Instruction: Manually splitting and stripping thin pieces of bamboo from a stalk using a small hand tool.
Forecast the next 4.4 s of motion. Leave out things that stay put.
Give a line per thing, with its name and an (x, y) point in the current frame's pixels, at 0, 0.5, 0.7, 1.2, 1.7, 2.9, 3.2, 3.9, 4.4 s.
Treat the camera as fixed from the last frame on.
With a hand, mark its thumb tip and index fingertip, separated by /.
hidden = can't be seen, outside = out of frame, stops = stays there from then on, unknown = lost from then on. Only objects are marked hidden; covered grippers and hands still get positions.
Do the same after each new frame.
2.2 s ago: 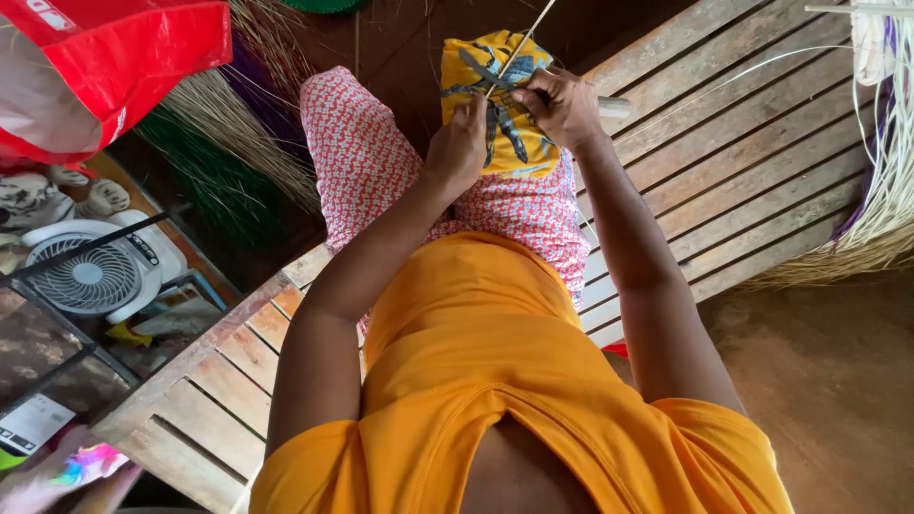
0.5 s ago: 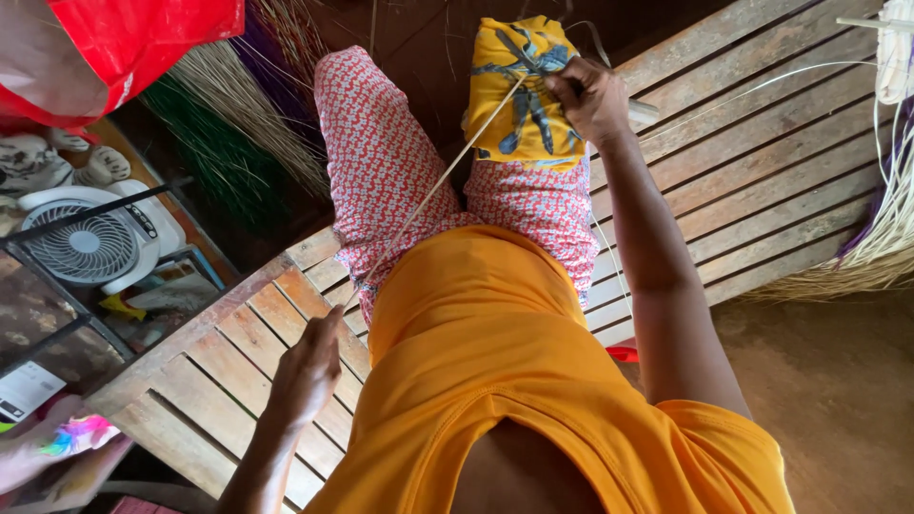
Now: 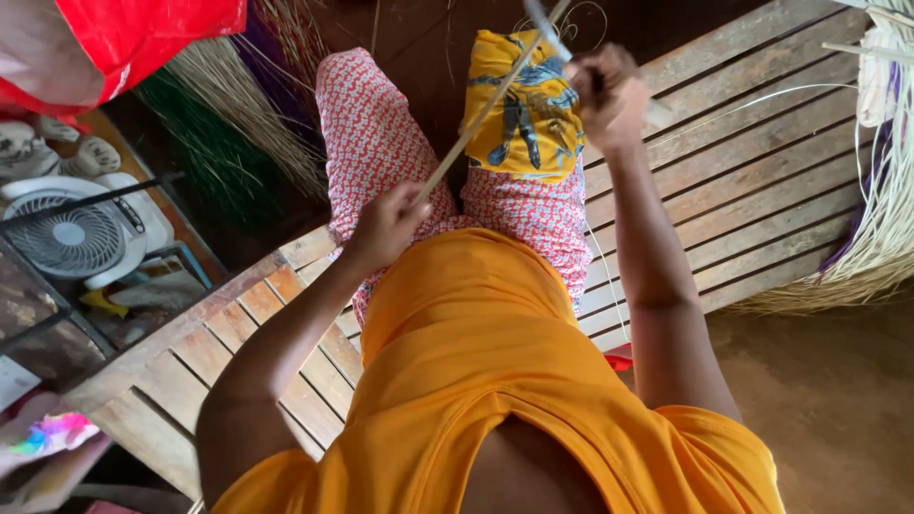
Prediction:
knife with a pale handle: (578, 69) (565, 99) (567, 94) (567, 93) (565, 90) hidden hidden hidden (590, 63)
long thin bamboo strip: (450, 157) (506, 102) (503, 99) (460, 159) (414, 232) (400, 151) (412, 160) (420, 159) (438, 173)
left hand: (426, 206)/(427, 194) (506, 103)/(507, 94) (490, 119)/(501, 100) (441, 185)/(457, 150) (380, 278)/(396, 239) (373, 234)/(382, 218) (389, 217)/(405, 208) (399, 211)/(414, 202) (419, 205)/(427, 197)
right hand: (572, 60)/(573, 74) (539, 91)/(549, 100) (541, 87)/(554, 100) (544, 84)/(558, 98) (544, 83)/(554, 94) outside (575, 9)/(613, 6) unknown

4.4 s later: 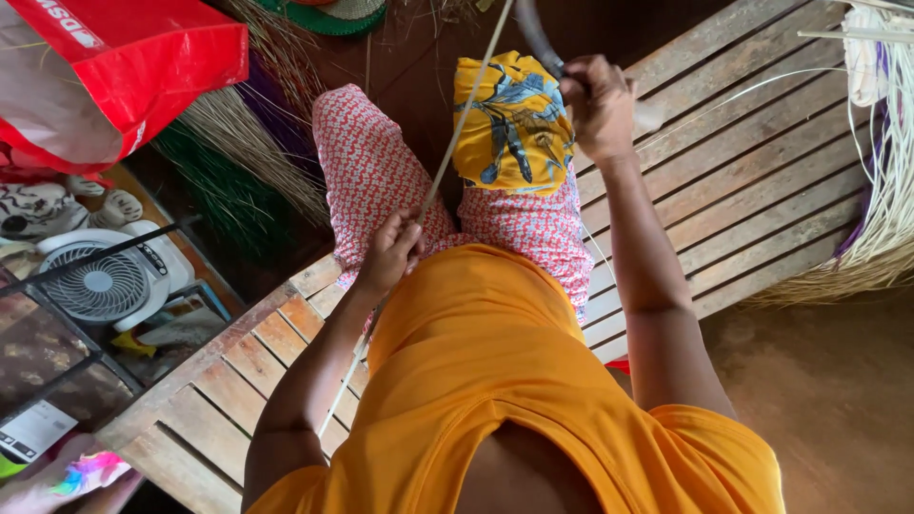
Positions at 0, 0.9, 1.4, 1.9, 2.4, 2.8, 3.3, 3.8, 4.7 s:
knife with a pale handle: (568, 74) (549, 109) (553, 104) (550, 106) (551, 108) (577, 69) (548, 99) stops
long thin bamboo strip: (433, 193) (462, 170) (478, 137) (453, 178) (412, 230) (367, 179) (484, 111) (495, 99) (430, 219)
left hand: (417, 226)/(424, 217) (499, 110)/(491, 111) (480, 146)/(473, 147) (426, 234)/(423, 230) (355, 324)/(354, 312) (326, 290)/(323, 281) (472, 125)/(472, 133) (484, 119)/(484, 126) (394, 285)/(396, 290)
right hand: (567, 77)/(567, 78) (517, 107)/(535, 113) (521, 102)/(537, 112) (520, 102)/(535, 113) (521, 101)/(535, 110) (565, 59)/(562, 64) (528, 96)/(539, 99) (521, 99)/(533, 109) (522, 94)/(533, 102)

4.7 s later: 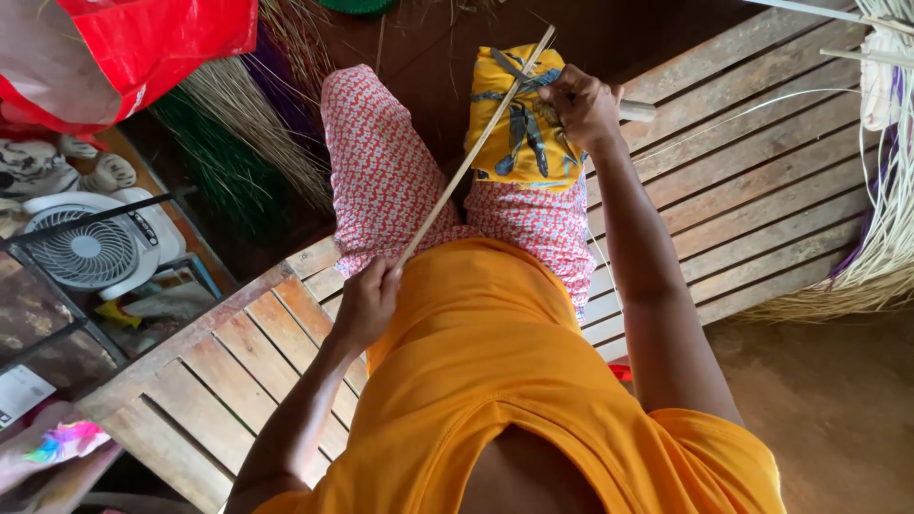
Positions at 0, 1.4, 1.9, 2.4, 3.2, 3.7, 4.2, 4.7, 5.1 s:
knife with a pale handle: (564, 96) (613, 55) (622, 56) (588, 53) (540, 92) (553, 86) (548, 93) (550, 103) (544, 113)
long thin bamboo strip: (437, 207) hidden hidden outside (459, 140) (464, 122) (525, 50) (549, 28) (527, 62)
right hand: (540, 87)/(550, 96) (613, 35)/(605, 52) (623, 50)/(614, 37) (583, 66)/(577, 36) (521, 85)/(515, 71) (531, 94)/(546, 72) (532, 96)/(559, 104) (535, 110)/(560, 117) (525, 118)/(554, 125)

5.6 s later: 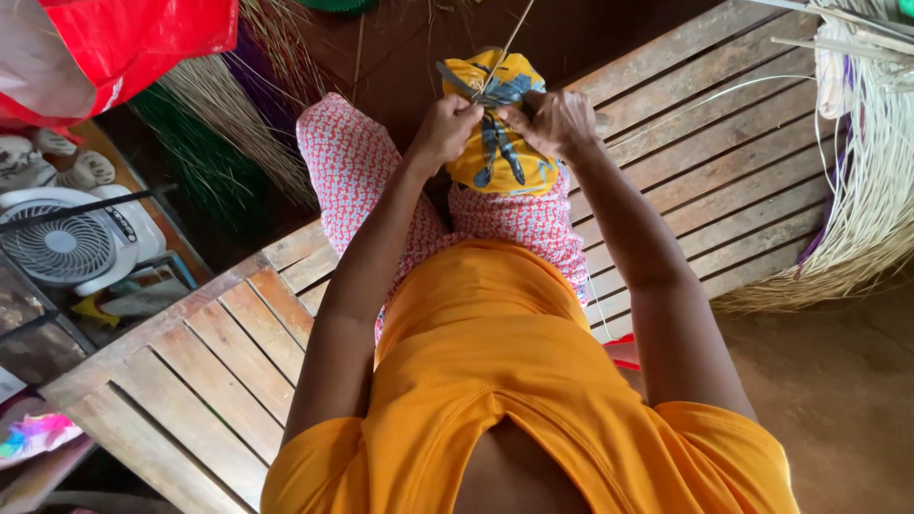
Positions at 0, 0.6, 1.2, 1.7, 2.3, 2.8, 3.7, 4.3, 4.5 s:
long thin bamboo strip: (503, 57) (509, 52) (508, 60) (483, 95) (455, 145) (453, 137) (469, 115) (415, 209) (404, 240)
left hand: (480, 105)/(471, 118) (479, 112)/(467, 103) (467, 135)/(462, 125) (440, 171)/(441, 169) (392, 264)/(392, 253) (439, 204)/(415, 173) (456, 148)/(458, 123) (394, 253)/(397, 234) (381, 281)/(382, 269)
right hand: (502, 114)/(529, 123) (494, 111)/(524, 123) (498, 106)/(524, 121) (496, 108)/(527, 123) (494, 105)/(526, 120) (491, 102)/(518, 114) (496, 106)/(522, 114) (497, 95)/(525, 106) (493, 102)/(525, 108)

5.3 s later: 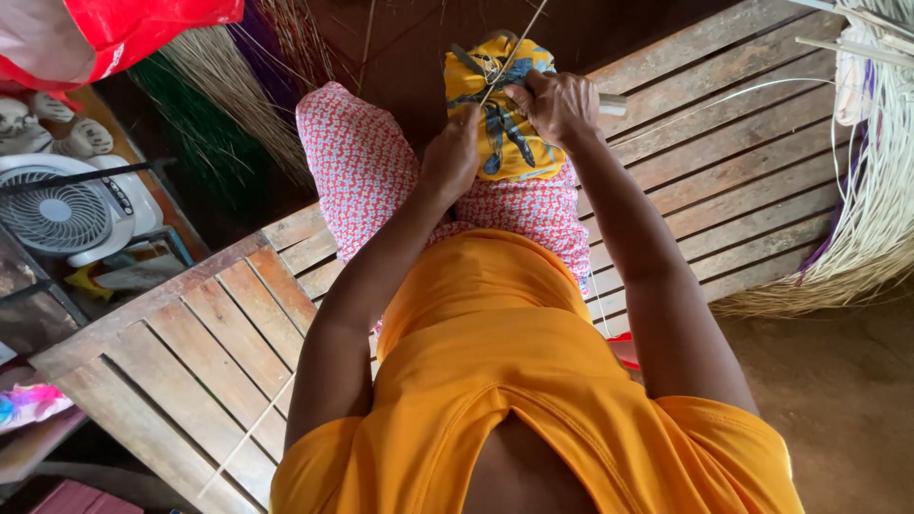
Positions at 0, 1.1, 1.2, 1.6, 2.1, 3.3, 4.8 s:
knife with a pale handle: (531, 89) (536, 83) (538, 83) (545, 81) (589, 50) (549, 79) (543, 89)
long thin bamboo strip: (477, 111) (389, 258) (389, 262) (376, 282) (338, 252) (440, 180) (467, 136)
left hand: (473, 141)/(478, 107) (368, 308)/(369, 280) (362, 320)/(365, 290) (334, 360)/(333, 330) (285, 370)/(284, 344) (427, 198)/(439, 190) (471, 137)/(473, 139)
right hand: (505, 88)/(537, 95) (515, 84)/(542, 95) (515, 82)/(540, 95) (523, 74)/(553, 97) outside/(574, 46) (537, 74)/(533, 69) (516, 88)/(543, 97)

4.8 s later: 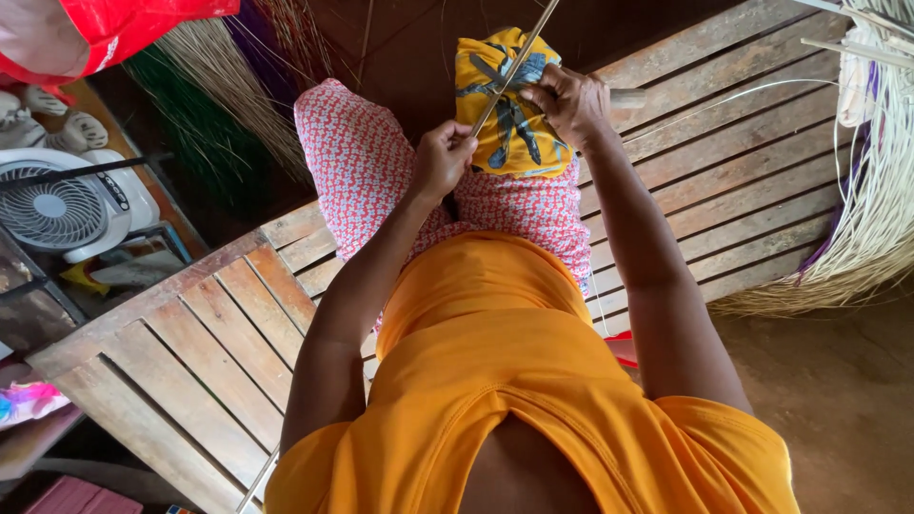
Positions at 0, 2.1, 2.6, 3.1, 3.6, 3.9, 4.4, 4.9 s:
knife with a pale handle: (548, 90) (608, 22) (560, 31) (536, 34) (498, 49) (564, 18) (566, 44) (539, 95)
long thin bamboo strip: (471, 137) (170, 136) (136, 130) (105, 126) (373, 144) (413, 130) (483, 86) (506, 60)
left hand: (475, 138)/(476, 140) (153, 199)/(146, 183) unknown
right hand: (521, 88)/(548, 98) outside (528, 41)/(542, 24) outside/(504, 13) (468, 1)/(472, 11) outside (559, 37)/(559, 36) (513, 88)/(530, 96)

